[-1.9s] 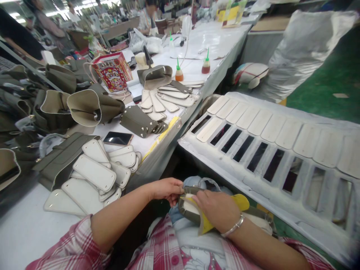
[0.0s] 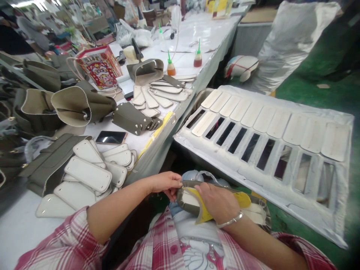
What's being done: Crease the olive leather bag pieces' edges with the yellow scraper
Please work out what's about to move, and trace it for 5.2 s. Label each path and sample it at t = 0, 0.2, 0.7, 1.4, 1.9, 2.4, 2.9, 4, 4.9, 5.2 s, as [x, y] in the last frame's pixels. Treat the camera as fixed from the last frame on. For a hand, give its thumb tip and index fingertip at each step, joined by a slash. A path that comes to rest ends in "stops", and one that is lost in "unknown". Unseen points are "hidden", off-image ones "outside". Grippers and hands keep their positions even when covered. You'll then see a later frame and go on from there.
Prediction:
yellow scraper: [220, 204] [224, 203] [214, 177] [216, 171] [212, 170] [222, 182] [218, 202] [218, 211] [219, 219] [231, 199]
olive leather bag with white base: [218, 208] [218, 207] [217, 204] [219, 203] [221, 203] [220, 207] [215, 206] [216, 202] [216, 206] [208, 206]
right hand: [197, 188]/[203, 193] [200, 188]/[206, 193] [190, 167]/[199, 172] [189, 175]/[198, 175] [186, 174]/[196, 173] [190, 179]/[199, 181] [195, 184]/[202, 190] [191, 191]/[201, 196] [194, 193]/[204, 200] [200, 183]/[210, 186]

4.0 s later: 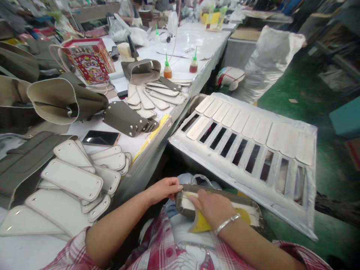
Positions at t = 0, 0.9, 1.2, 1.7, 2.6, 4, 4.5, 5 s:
yellow scraper: [218, 217] [220, 225] [232, 204] [209, 175] [207, 167] [210, 173] [217, 177] [208, 171]
olive leather bag with white base: [217, 208] [217, 209] [211, 210] [219, 208] [221, 206] [222, 208] [224, 204] [221, 204]
left hand: [184, 186]/[177, 190] [183, 189]/[176, 192] [181, 189]/[175, 194] [180, 189]/[175, 190] [187, 183]/[190, 184] [185, 184]/[187, 179] [191, 187]/[188, 176] [183, 189]/[187, 183]
right hand: [191, 197]/[201, 201] [195, 199]/[204, 205] [201, 189]/[210, 191] [187, 181]/[194, 178] [185, 181]/[189, 177] [187, 185]/[190, 182] [194, 185]/[199, 184] [182, 184]/[189, 179]

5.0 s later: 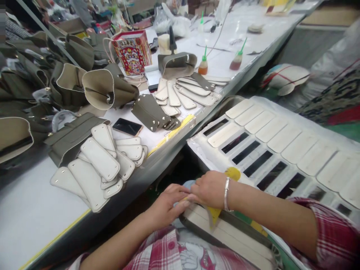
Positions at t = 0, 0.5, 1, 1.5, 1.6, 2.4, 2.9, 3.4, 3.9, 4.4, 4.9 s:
yellow scraper: [222, 191] [195, 180] [184, 184] [182, 183] [183, 183] [188, 184] [188, 187] [209, 167] [214, 177] [197, 177] [190, 178]
left hand: [188, 203]/[194, 198] [179, 202]/[183, 218] [174, 173]/[169, 159] [182, 161]/[179, 154] [184, 163]/[185, 162] [195, 166]/[197, 167] [194, 169]/[195, 170] [177, 161]/[188, 164] [187, 204]/[193, 193] [184, 203]/[191, 194] [182, 203]/[190, 195]
right hand: [189, 196]/[197, 192] [190, 168]/[194, 158] [174, 179]/[178, 175] [174, 176]/[176, 173] [175, 176]/[177, 174] [185, 177]/[179, 175] [184, 180]/[178, 178] [204, 157]/[205, 160] [204, 172]/[207, 167] [187, 179]/[188, 176] [182, 182]/[181, 181]

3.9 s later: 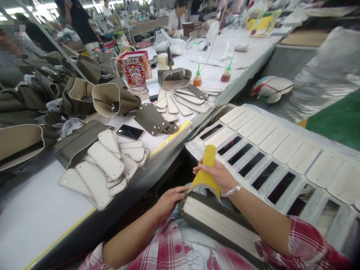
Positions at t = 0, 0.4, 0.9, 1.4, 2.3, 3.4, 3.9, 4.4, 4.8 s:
yellow scraper: [207, 170] [193, 169] [187, 170] [183, 172] [191, 204] [193, 175] [189, 175] [184, 174] [181, 174]
olive leather bag with white base: [223, 227] [219, 225] [217, 225] [215, 223] [208, 222] [212, 219] stops
left hand: [185, 196]/[191, 188] [183, 196]/[189, 189] [181, 195]/[188, 189] [181, 194]/[187, 187] [181, 196]/[188, 186] [180, 191]/[189, 190] [179, 192]/[188, 191] [181, 192]/[188, 192] [181, 192]/[184, 195]
right hand: [199, 165]/[202, 162] [184, 171]/[185, 169] [181, 173]/[179, 173] [178, 177]/[176, 178] [179, 210]/[170, 199] [182, 181]/[177, 181] [177, 182]/[174, 183] [172, 180]/[172, 184] [170, 181]/[170, 185]

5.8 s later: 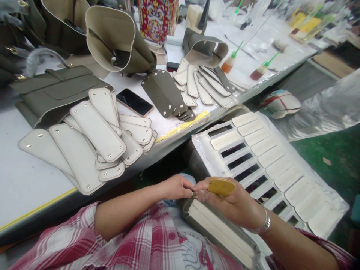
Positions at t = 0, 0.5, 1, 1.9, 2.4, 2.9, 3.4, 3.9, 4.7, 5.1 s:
yellow scraper: [218, 188] [218, 188] [215, 198] [205, 188] [203, 202] [205, 196] [183, 184] [179, 203] [213, 213] [254, 257]
olive leather bag with white base: [219, 231] [220, 231] [219, 234] [218, 234] [218, 234] [221, 239] stops
right hand: [202, 195]/[196, 195] [202, 194]/[196, 195] [202, 199]/[195, 201] [192, 193]/[189, 197] [193, 202]/[185, 200] [198, 205]/[189, 204] [181, 177]/[176, 178] [181, 173]/[179, 167] [221, 182]/[207, 177] [237, 252]/[224, 241]

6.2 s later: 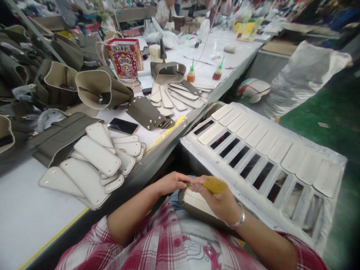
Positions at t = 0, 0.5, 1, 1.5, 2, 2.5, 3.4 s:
yellow scraper: [213, 186] [222, 199] [209, 201] [179, 200] [217, 209] [193, 203] [290, 229]
olive leather bag with white base: [208, 207] [209, 209] [206, 208] [208, 204] [211, 210] [210, 210] [219, 213]
left hand: [188, 188]/[196, 184] [180, 200]/[186, 181] [181, 203]/[187, 182] [183, 201]/[184, 179] [177, 203]/[184, 184] [179, 203]/[182, 181] [185, 202]/[186, 183]
right hand: [197, 185]/[192, 186] [204, 199]/[198, 202] [192, 200]/[187, 201] [172, 201]/[168, 205] [203, 201]/[197, 197] [181, 205]/[176, 205] [267, 224]/[253, 209]

